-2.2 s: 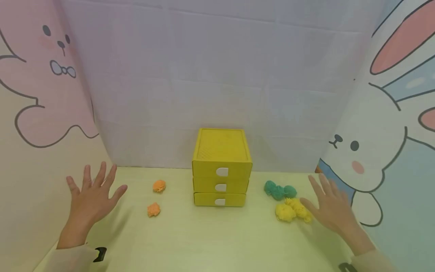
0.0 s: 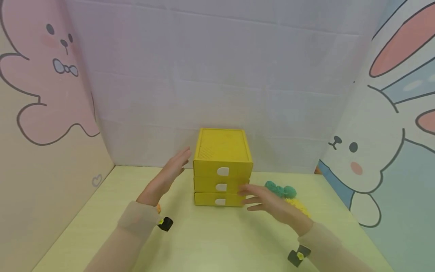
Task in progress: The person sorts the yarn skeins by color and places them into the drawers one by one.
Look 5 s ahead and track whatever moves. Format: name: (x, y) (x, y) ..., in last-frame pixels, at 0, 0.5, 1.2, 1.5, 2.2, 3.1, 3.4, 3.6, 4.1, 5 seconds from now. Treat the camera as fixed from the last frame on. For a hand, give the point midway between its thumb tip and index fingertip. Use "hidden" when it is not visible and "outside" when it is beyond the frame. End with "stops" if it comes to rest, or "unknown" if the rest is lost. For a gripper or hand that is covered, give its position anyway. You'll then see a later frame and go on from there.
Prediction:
top yellow drawer with white handle: (223, 169) (223, 169) (223, 169) (223, 169) (223, 170) (223, 170) (224, 171) (223, 174) (223, 180) (224, 189)
left hand: (189, 149) (194, 147) (199, 148) stops
right hand: (243, 188) (233, 183) (223, 178) (222, 176) (220, 172) (220, 172) (220, 174) (220, 177) (220, 185) (220, 195)

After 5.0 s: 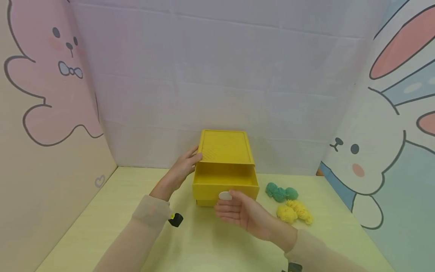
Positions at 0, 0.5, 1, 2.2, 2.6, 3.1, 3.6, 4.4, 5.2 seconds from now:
round yellow yarn ball: (287, 214) (287, 214) (287, 214) (287, 214) (287, 214) (285, 213) (284, 213) (284, 210) (280, 175)
right hand: (222, 196) (221, 201) (221, 202) (271, 214) (276, 201) (280, 210) (282, 214) (281, 210) (275, 175)

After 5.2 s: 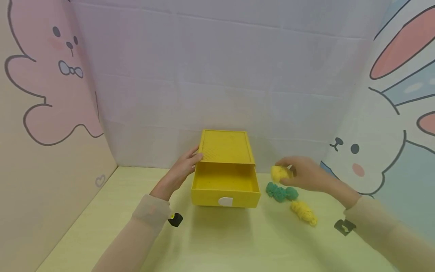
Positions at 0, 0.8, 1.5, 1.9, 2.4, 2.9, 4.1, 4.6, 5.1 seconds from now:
round yellow yarn ball: (281, 175) (233, 170) (214, 179) (209, 180) stops
right hand: (276, 175) (231, 170) (210, 180) (206, 181) (205, 182) (214, 176) (281, 184) (295, 190) (302, 200)

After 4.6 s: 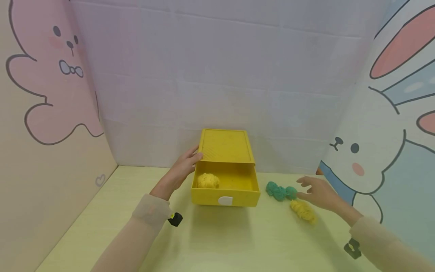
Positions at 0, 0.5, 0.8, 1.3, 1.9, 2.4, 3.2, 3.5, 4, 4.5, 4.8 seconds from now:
oblong yellow yarn skein: (303, 211) (303, 211) (303, 211) (302, 210) (299, 210) (291, 195) (273, 167) (257, 164) (239, 168) (235, 175) (234, 179)
right hand: (296, 190) (302, 200) (302, 205) (300, 207) (297, 207) (288, 195) (269, 169) (255, 165) (239, 167) (233, 173) (232, 178)

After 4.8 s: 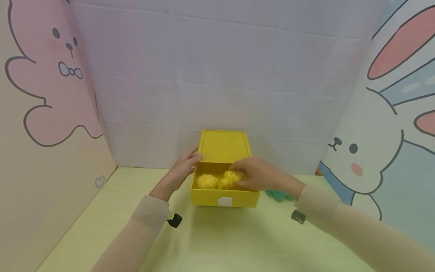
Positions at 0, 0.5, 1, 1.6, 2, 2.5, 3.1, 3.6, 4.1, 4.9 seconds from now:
top yellow drawer with white handle: (225, 193) (225, 193) (225, 193) (225, 193) (225, 193) (225, 193) (225, 193) (225, 192) (225, 184) (224, 174)
right hand: (231, 179) (229, 182) (233, 174) (258, 172) (263, 196) (247, 216) (229, 208) (222, 200) (223, 190) (222, 178)

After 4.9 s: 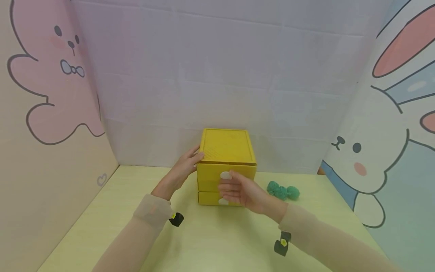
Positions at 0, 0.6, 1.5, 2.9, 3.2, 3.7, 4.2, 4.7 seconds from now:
middle yellow drawer with white handle: (217, 187) (217, 187) (217, 187) (217, 187) (217, 187) (226, 185) (226, 185) (226, 188)
right hand: (224, 177) (224, 173) (225, 175) (225, 189) (223, 188) (222, 188) (222, 189) (223, 192)

